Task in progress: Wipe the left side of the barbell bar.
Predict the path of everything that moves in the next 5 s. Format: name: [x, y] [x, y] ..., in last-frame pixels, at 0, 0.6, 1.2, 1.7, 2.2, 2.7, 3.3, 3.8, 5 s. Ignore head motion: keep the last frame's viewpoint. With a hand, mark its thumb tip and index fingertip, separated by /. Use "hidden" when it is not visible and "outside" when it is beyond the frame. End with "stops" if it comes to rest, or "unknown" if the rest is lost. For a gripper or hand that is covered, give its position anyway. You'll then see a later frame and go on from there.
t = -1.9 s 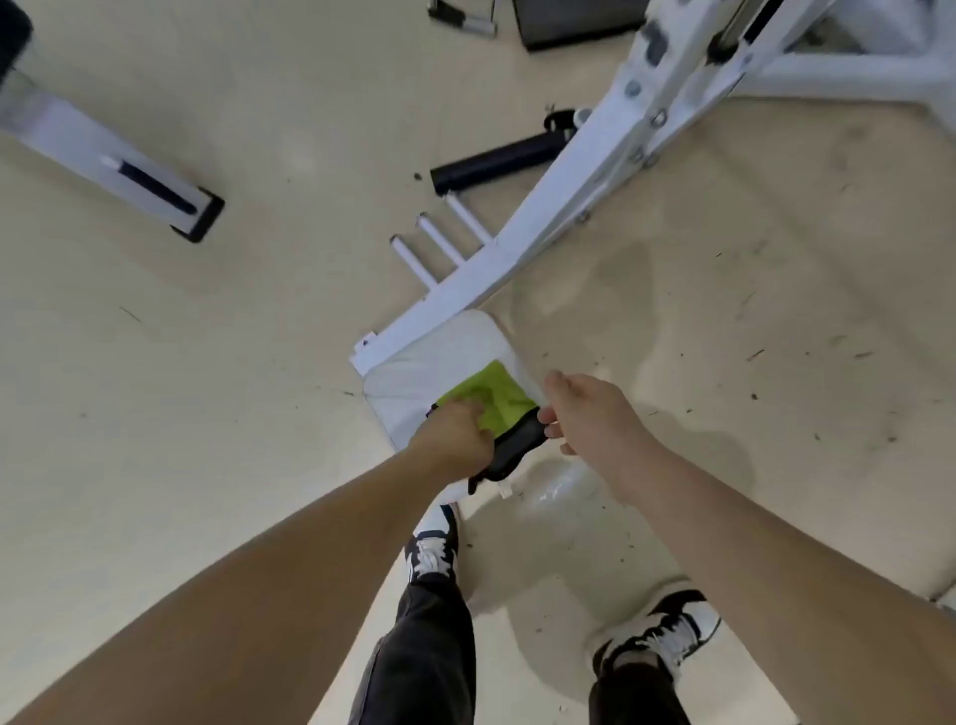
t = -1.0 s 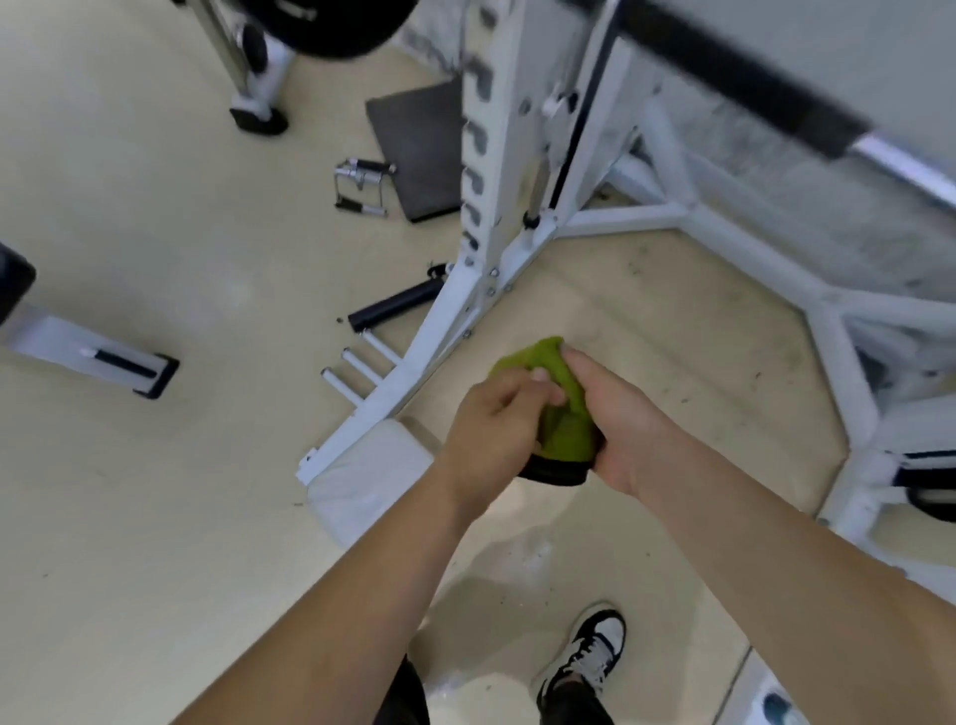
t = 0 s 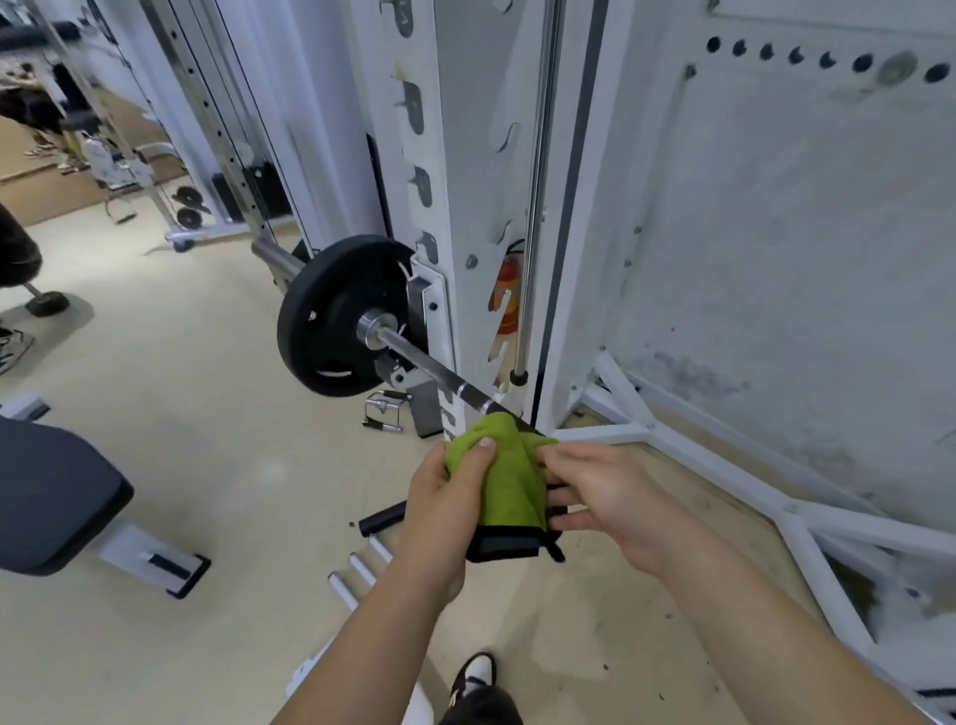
green and black towel: [503, 486] [393, 335] [409, 336] [407, 332] [376, 310] [423, 370] [439, 347] [467, 366] [449, 413]
left hand: [482, 434]/[487, 441] [426, 358]/[401, 348] [418, 357]/[406, 352] [402, 347]/[394, 337] [375, 326]/[370, 309] [422, 385]/[424, 369] [443, 372]/[435, 351] [458, 401]/[470, 374] [438, 396]/[431, 383]
right hand: [542, 443]/[526, 450] [463, 369]/[461, 374] [459, 384]/[468, 393] [460, 384]/[468, 392] [460, 385]/[468, 391] [465, 385]/[466, 387] [485, 405]/[501, 407] [498, 415]/[505, 419] [500, 417]/[505, 425]

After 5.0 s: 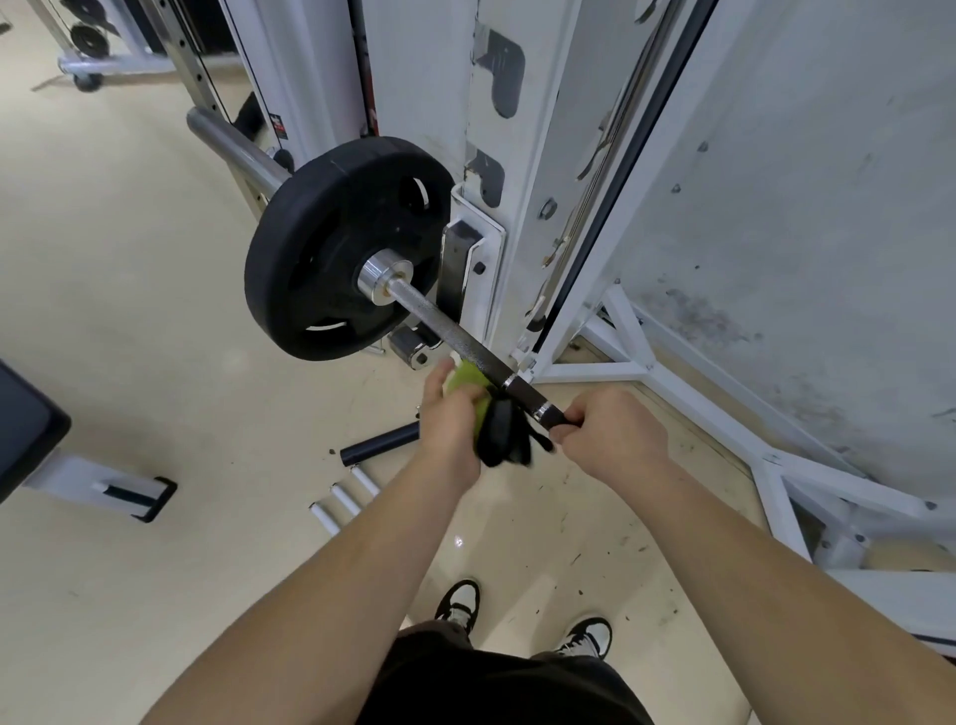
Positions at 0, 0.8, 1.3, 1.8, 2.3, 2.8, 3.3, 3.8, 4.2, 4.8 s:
green and black towel: [487, 410] [525, 344] [617, 423] [737, 533] outside outside outside [755, 618] outside outside
left hand: [475, 389]/[463, 364] [516, 378]/[532, 346] [607, 436]/[614, 412] [737, 602]/[759, 574] outside outside outside [781, 642]/[751, 621] outside outside
right hand: [560, 429]/[565, 438] [585, 451]/[600, 455] [706, 560]/[723, 520] [800, 627]/[794, 628] outside outside outside outside outside outside

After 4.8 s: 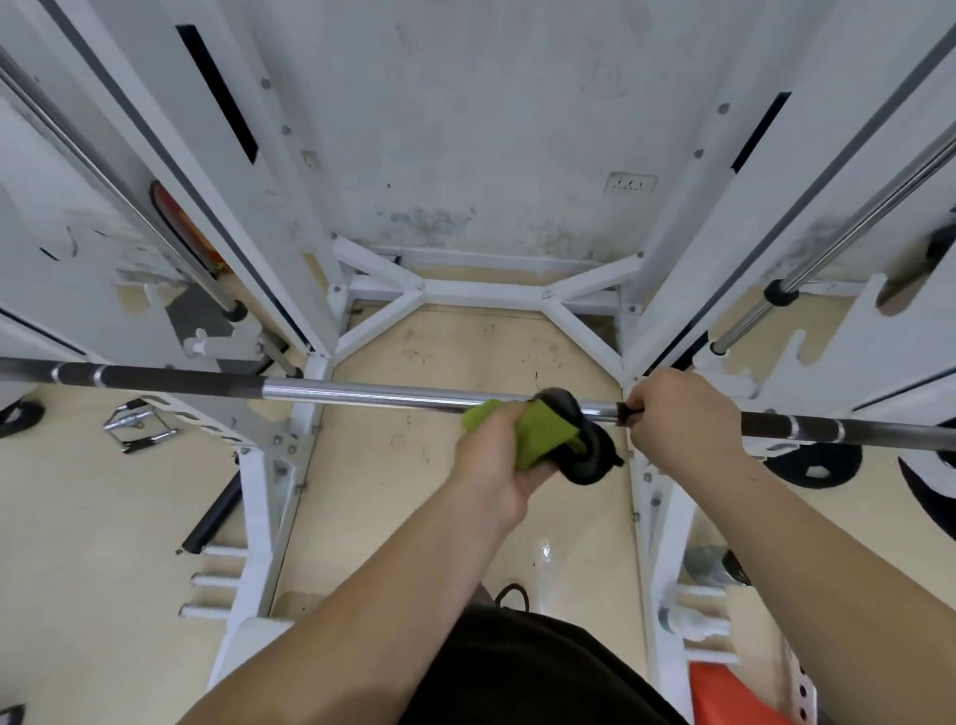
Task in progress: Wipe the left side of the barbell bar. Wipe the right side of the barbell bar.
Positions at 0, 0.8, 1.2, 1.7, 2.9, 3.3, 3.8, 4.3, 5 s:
green and black towel: [550, 433] [534, 378] [527, 397] [636, 386] [523, 475] [412, 394] [387, 417] [668, 423] [681, 355]
left hand: [520, 409]/[524, 405] [546, 397]/[546, 371] [524, 377]/[517, 377] [620, 430]/[613, 388] [518, 472]/[512, 446] [361, 382]/[355, 359] [343, 406]/[360, 370] [640, 411]/[669, 387] [715, 346]/[686, 338]
right hand: [649, 419]/[635, 422] [642, 420]/[645, 413] [636, 420]/[640, 420] [656, 421]/[664, 427] [592, 398]/[558, 380] [512, 374]/[508, 364] [560, 385]/[565, 393] [680, 433]/[678, 393] [809, 407]/[798, 380]

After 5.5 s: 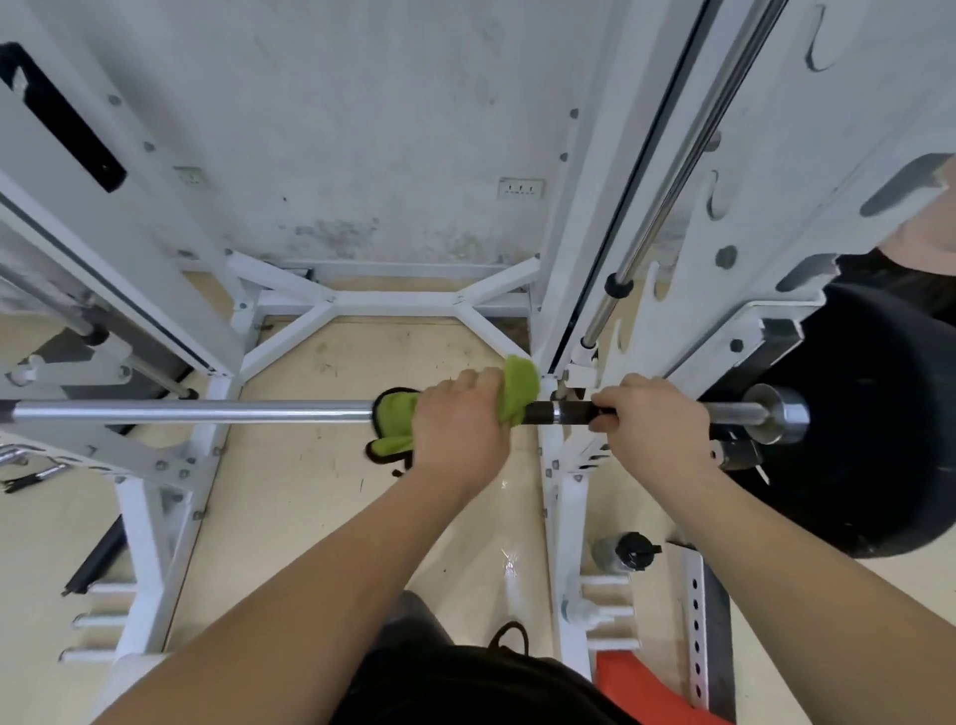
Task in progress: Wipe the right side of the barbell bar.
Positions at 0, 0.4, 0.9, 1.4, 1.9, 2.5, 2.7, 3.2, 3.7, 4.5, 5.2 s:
green and black towel: [500, 395] [455, 400] [437, 393] [475, 389] [490, 391] [652, 410] [712, 419] [820, 425] [676, 418] [787, 419] [772, 411]
left hand: [495, 417]/[489, 390] [440, 430]/[431, 410] [424, 421]/[426, 399] [454, 422]/[458, 394] [482, 430]/[482, 400] [614, 442]/[645, 409] [636, 444]/[681, 418] [757, 439]/[813, 405] [645, 423]/[658, 403] [757, 446]/[786, 410] [736, 442]/[763, 402]
right hand: [601, 411]/[595, 409] [601, 406]/[598, 398] [606, 405]/[598, 403] [604, 402]/[599, 402] [635, 419]/[627, 408] [770, 428]/[758, 424] [848, 397]/[840, 382] [914, 363]/[955, 342] [925, 368]/outside [901, 355]/[954, 334] [872, 372]/[901, 331]

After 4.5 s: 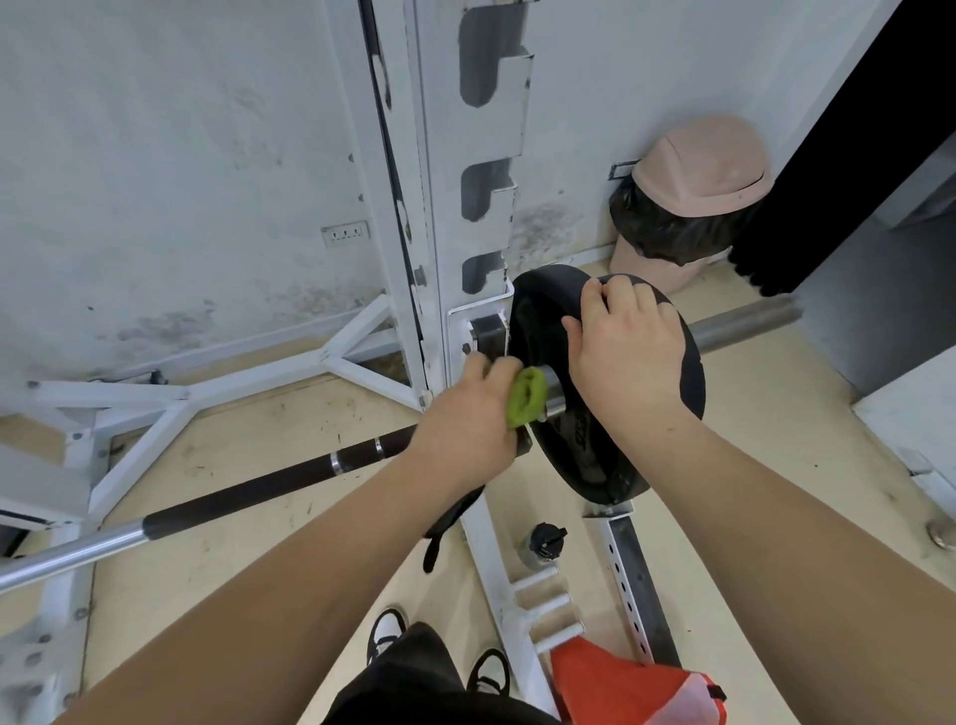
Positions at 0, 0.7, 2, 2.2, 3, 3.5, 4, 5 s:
green and black towel: [521, 401] [503, 399] [441, 419] [436, 433] [473, 427] [467, 427] [460, 428] [494, 434]
left hand: [503, 434]/[521, 393] [480, 439]/[496, 394] [432, 449]/[436, 405] [422, 443]/[425, 403] [449, 442]/[481, 422] [432, 439]/[466, 413] [426, 439]/[454, 411] [460, 466]/[487, 450]
right hand: [581, 319]/[612, 290] [558, 342]/[570, 300] [497, 470]/[523, 405] [491, 462]/[522, 371] [512, 452]/[549, 355] [515, 454]/[532, 368] [515, 456]/[533, 373] [518, 464]/[534, 382]

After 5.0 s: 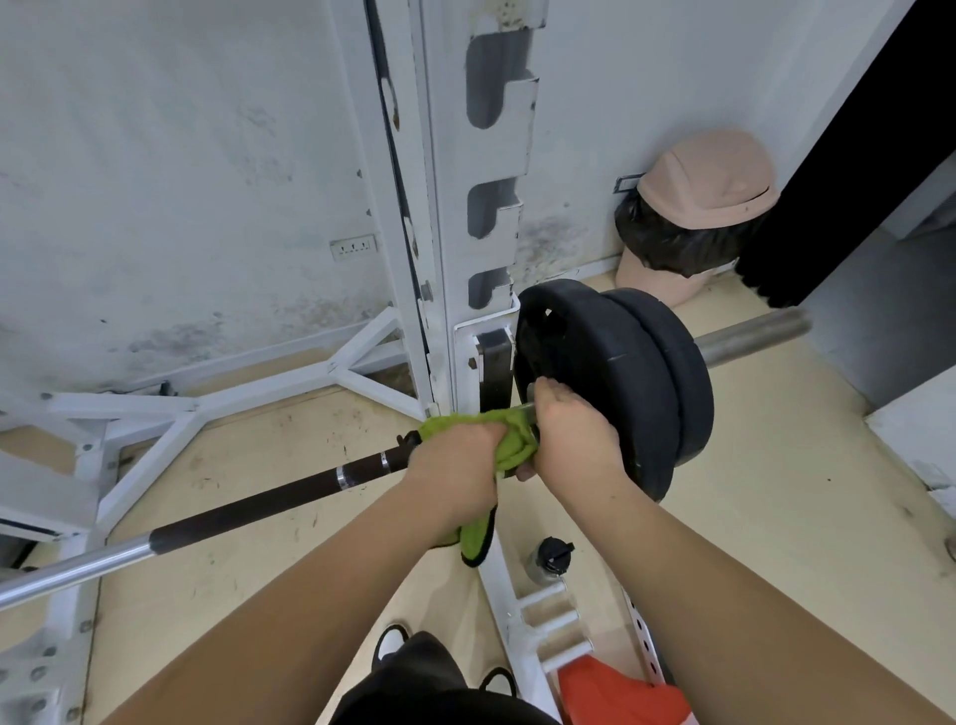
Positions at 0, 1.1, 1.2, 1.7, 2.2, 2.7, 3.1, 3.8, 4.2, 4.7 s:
green and black towel: [500, 448] [493, 424] [482, 432] [487, 428] [439, 435] [412, 452] [374, 464] [425, 449] [461, 437] [456, 445]
left hand: [467, 481]/[494, 465] [462, 452]/[480, 406] [435, 468]/[460, 422] [448, 459]/[471, 416] [442, 439]/[438, 427] [436, 433]/[444, 426] [407, 454]/[413, 453] [457, 442]/[455, 418] [437, 470]/[469, 432] [419, 473]/[445, 445]
right hand: [525, 479]/[541, 396] [522, 475]/[526, 426] [522, 474]/[524, 426] [522, 479]/[527, 431] [509, 475]/[518, 421] [486, 467]/[506, 418] [486, 469]/[505, 420] [490, 470]/[516, 421] [523, 452]/[539, 361] [516, 479]/[539, 393]

